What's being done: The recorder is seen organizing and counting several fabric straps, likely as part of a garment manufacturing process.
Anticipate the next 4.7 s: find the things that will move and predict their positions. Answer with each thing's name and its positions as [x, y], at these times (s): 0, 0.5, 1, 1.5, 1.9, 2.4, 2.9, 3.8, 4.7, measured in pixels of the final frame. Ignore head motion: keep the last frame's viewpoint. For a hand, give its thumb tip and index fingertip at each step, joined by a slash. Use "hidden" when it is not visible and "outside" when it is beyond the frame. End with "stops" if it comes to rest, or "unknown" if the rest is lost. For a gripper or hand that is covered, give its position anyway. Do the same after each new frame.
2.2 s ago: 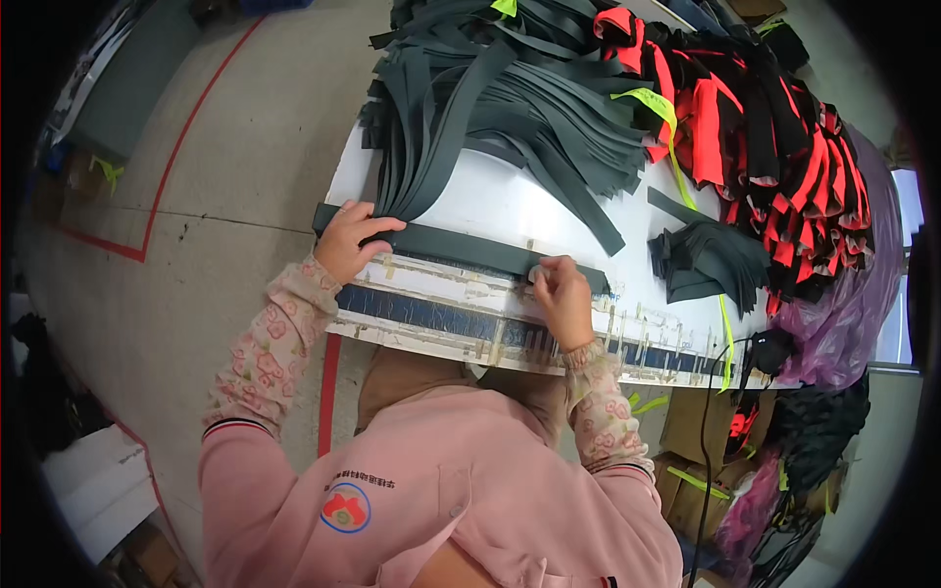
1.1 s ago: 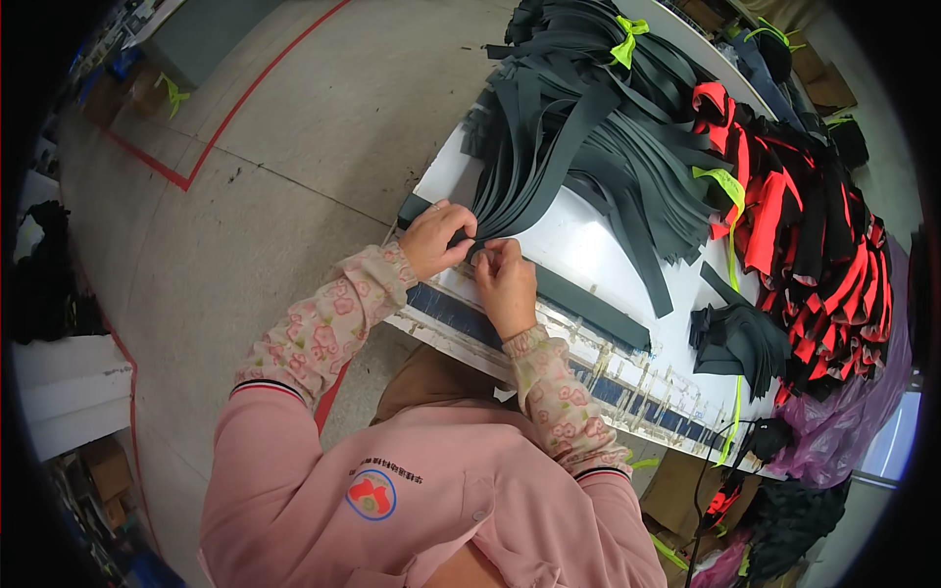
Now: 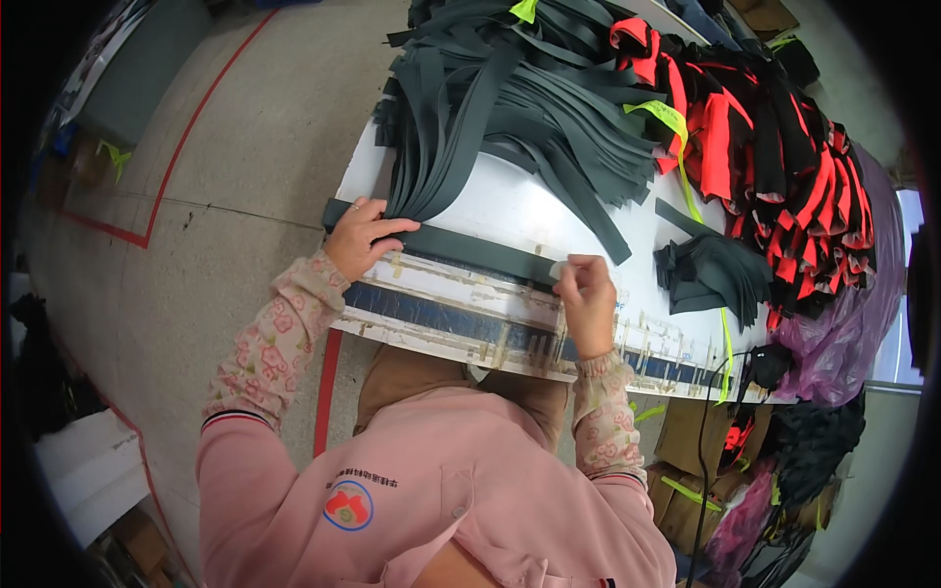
white tailor's chalk: [559, 270] [485, 237] [416, 246] [545, 272] [545, 282] [562, 267] [528, 256] [440, 258] [419, 248]
right hand: [566, 270]/[571, 266] [491, 238]/[497, 206] [420, 242]/[426, 234] [552, 268]/[555, 264] [553, 281]/[557, 274] [569, 271]/[575, 261] [541, 256]/[542, 219] [456, 256]/[449, 247] [422, 248]/[430, 239]

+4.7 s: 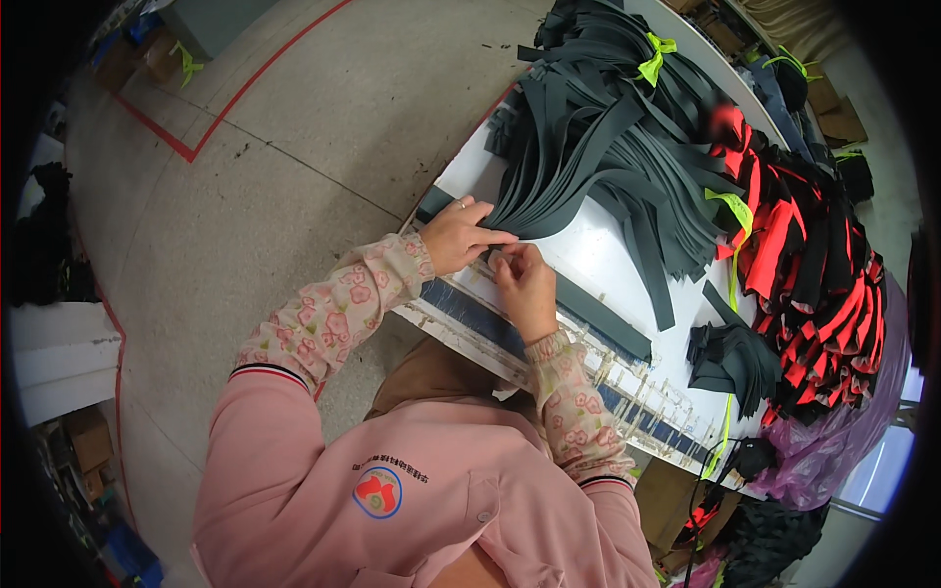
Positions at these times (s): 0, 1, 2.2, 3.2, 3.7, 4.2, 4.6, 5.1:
white tailor's chalk: [496, 260] [596, 325] [518, 267] [597, 328] [605, 325] [537, 275] [489, 257] [593, 313]
left hand: [481, 246]/[513, 239] [473, 255]/[504, 239] [483, 242]/[491, 229] [474, 243]/[502, 242] [477, 254]/[504, 241] [485, 244]/[499, 235] [486, 243]/[496, 233] [482, 247]/[499, 249]
right hand: [500, 261]/[508, 255] [605, 327]/[608, 326] [529, 269]/[534, 258] [606, 327]/[605, 325] [614, 325]/[613, 322] [545, 280]/[553, 255] [497, 259]/[503, 254] [601, 312]/[600, 309]

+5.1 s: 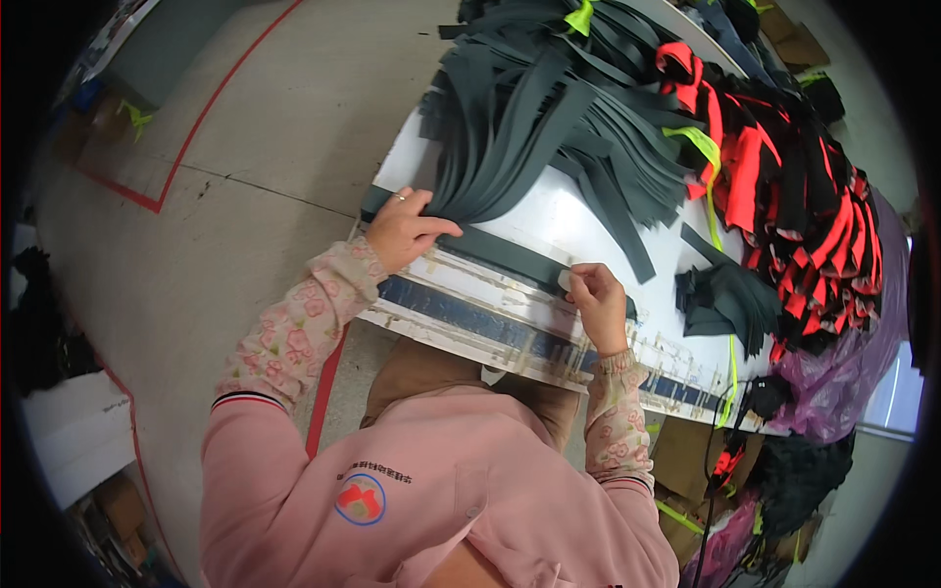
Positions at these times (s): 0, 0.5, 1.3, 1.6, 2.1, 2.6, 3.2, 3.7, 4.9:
white tailor's chalk: [566, 279] [567, 296] [461, 252] [447, 244] [559, 278] [568, 293] [530, 294] [590, 256] [448, 247]
right hand: [574, 277]/[572, 274] [578, 292]/[581, 289] [466, 253]/[470, 246] [455, 243]/[462, 237] [567, 273]/[565, 271] [576, 292]/[579, 287] [521, 302]/[517, 270] [594, 257]/[629, 208] [456, 246]/[464, 242]

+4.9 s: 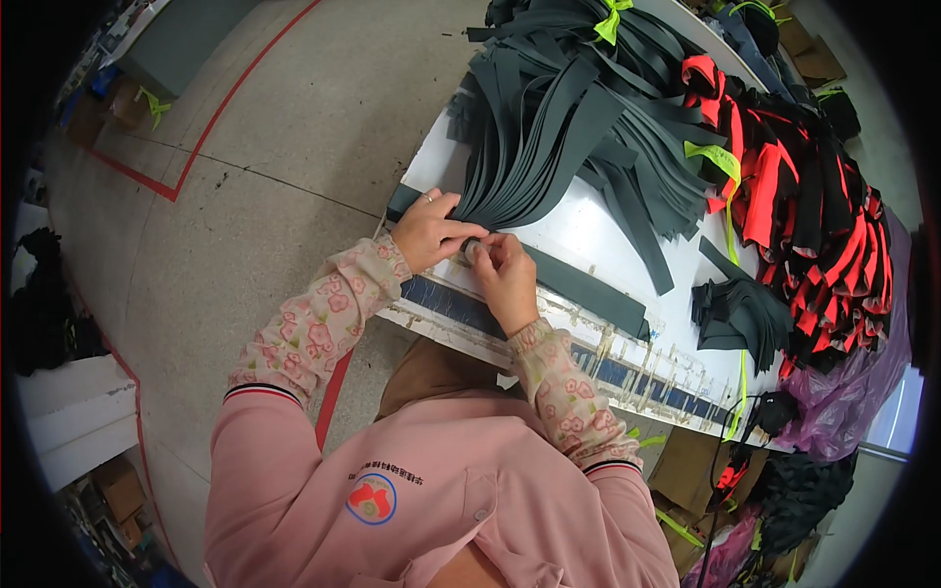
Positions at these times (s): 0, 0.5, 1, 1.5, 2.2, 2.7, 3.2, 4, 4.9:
white tailor's chalk: [470, 250] [469, 255] [593, 301] [585, 307] [579, 288] [471, 247] [484, 255] [590, 300] [470, 250]
right hand: [479, 249]/[487, 246] [478, 251]/[485, 246] [605, 299]/[607, 297] [590, 306]/[595, 301] [587, 290]/[615, 245] [477, 249]/[484, 247] [490, 253]/[493, 250] [599, 299]/[600, 296] [477, 251]/[483, 249]

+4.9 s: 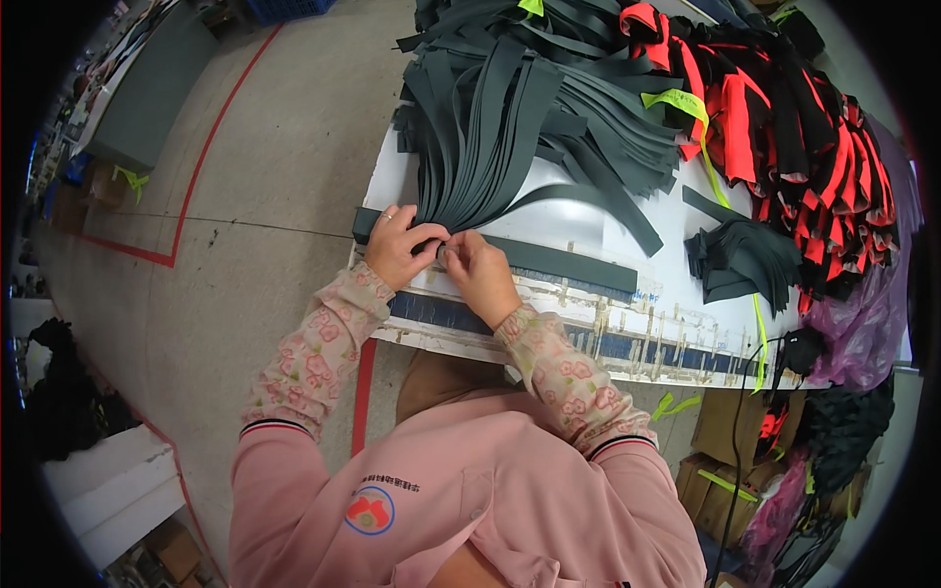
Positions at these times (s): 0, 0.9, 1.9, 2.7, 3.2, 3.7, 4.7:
white tailor's chalk: [443, 254] [577, 274] [478, 255] [437, 256] [576, 269] [571, 282] [446, 255]
right hand: [449, 254]/[455, 250] [583, 269]/[582, 268] [484, 254]/[486, 236] [441, 253]/[446, 249] [585, 264]/[584, 265] [580, 274]/[582, 271] [452, 254]/[457, 249]

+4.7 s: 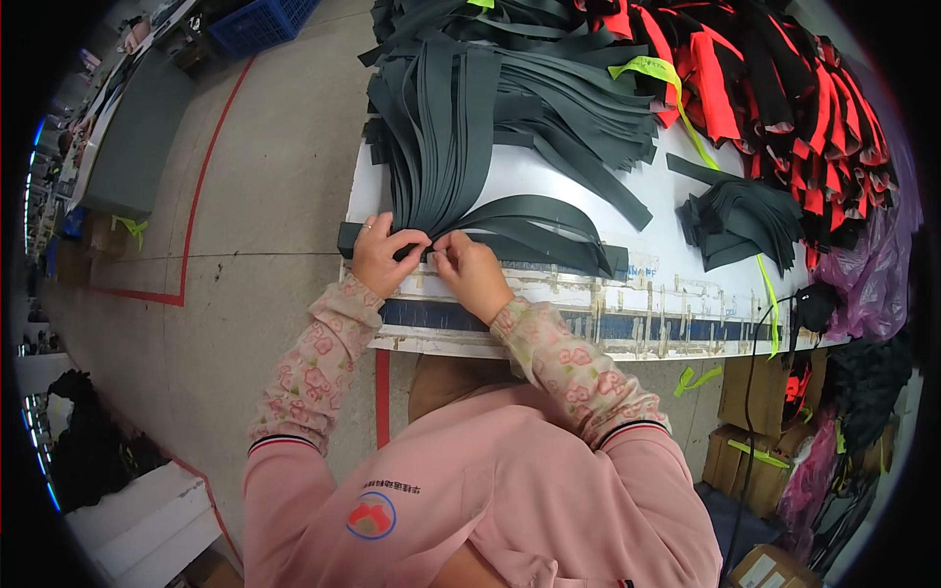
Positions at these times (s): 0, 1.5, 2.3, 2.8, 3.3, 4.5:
white tailor's chalk: [432, 259] [561, 264] [460, 265] [423, 258] [443, 263] [572, 273]
right hand: [437, 257]/[442, 251] [566, 261]/[570, 257] [463, 270]/[460, 252] [428, 256]/[432, 250] [450, 254]/[451, 253] [582, 268]/[580, 268]

